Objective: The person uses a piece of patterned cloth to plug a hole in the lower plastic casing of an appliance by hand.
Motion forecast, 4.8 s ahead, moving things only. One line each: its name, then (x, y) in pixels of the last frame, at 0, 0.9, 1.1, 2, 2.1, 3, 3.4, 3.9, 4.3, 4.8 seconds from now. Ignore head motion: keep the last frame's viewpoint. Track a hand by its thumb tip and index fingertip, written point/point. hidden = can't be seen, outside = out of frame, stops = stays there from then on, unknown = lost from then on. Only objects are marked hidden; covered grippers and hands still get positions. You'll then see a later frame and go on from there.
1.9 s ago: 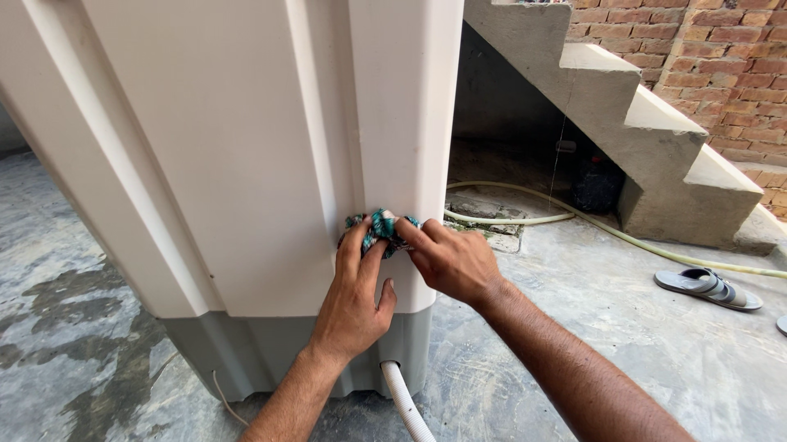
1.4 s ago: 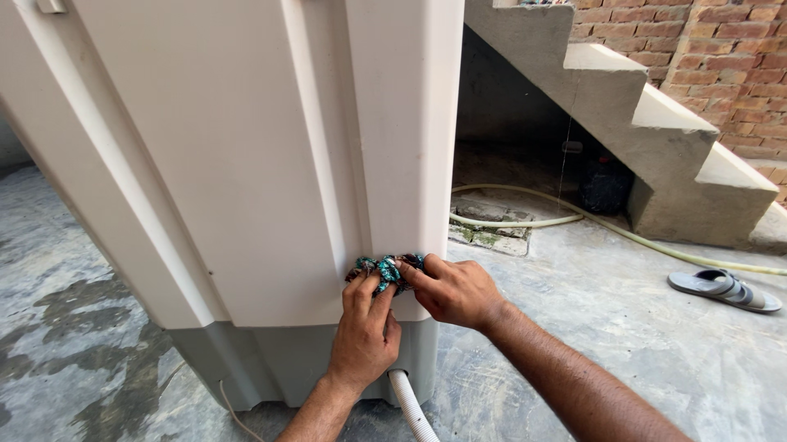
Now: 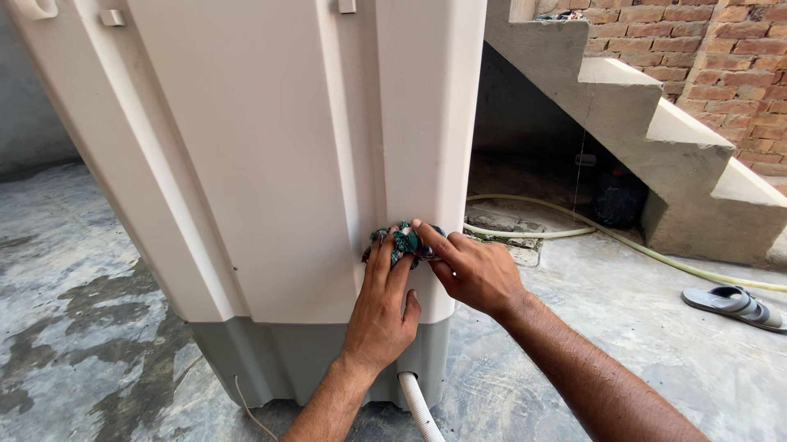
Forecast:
teal patterned cloth: (405, 242) (417, 319) (418, 316) (407, 282) (409, 299) (416, 265) (418, 307) (416, 283) (423, 272) (430, 267)
left hand: (411, 296)/(407, 252) (430, 369)/(424, 330) (420, 356)/(419, 331) (403, 329)/(413, 289) (404, 344)/(413, 304) (411, 314)/(420, 273) (408, 350)/(421, 314) (404, 323)/(414, 296) (412, 320)/(417, 288) (423, 310)/(421, 278)
right hand: (434, 262)/(420, 224) (450, 328)/(426, 308) (446, 323)/(427, 306) (433, 290)/(411, 275) (435, 304)/(412, 291) (446, 269)/(422, 253) (440, 324)/(425, 302) (441, 294)/(429, 276) (447, 284)/(441, 265) (449, 276)/(450, 261)

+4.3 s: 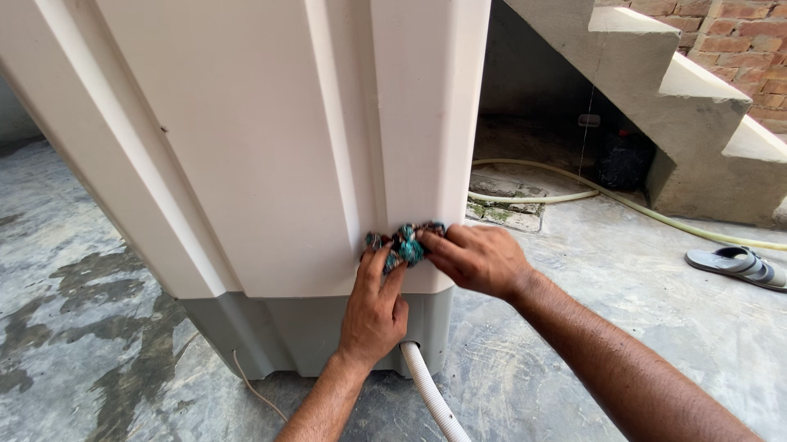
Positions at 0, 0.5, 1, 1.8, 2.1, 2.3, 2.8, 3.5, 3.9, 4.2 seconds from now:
teal patterned cloth: (406, 244) (412, 238) (421, 145) (402, 185) (406, 147) (402, 95) (397, 136) (411, 112) (419, 188) (429, 235)
left hand: (397, 295)/(400, 261) (407, 284)/(403, 250) (401, 198)/(415, 150) (371, 229)/(395, 200) (387, 200)/(402, 168) (386, 169)/(398, 113) (389, 193)/(399, 149) (384, 185)/(405, 133) (403, 246)/(409, 205) (399, 281)/(416, 257)
right hand: (431, 255)/(424, 235) (433, 247)/(433, 230) (450, 160)/(454, 132) (435, 204)/(416, 173) (429, 177)/(422, 131) (422, 140)/(421, 80) (415, 178)/(413, 131) (441, 122)/(410, 89) (434, 218)/(412, 187) (448, 265)/(422, 240)

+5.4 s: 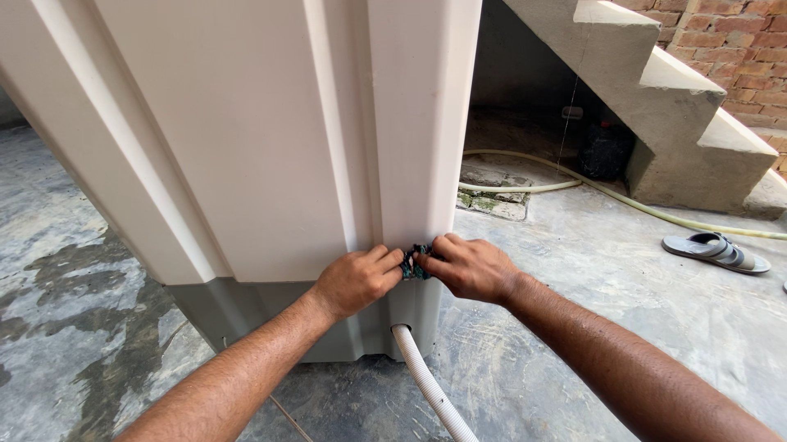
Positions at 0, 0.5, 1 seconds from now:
teal patterned cloth: (416, 262) (421, 265) (419, 293)
left hand: (389, 273)/(389, 271) (399, 271)/(395, 271) (405, 299)/(402, 300)
right hand: (435, 264)/(419, 257) (439, 269)/(427, 260) (438, 301)/(420, 285)

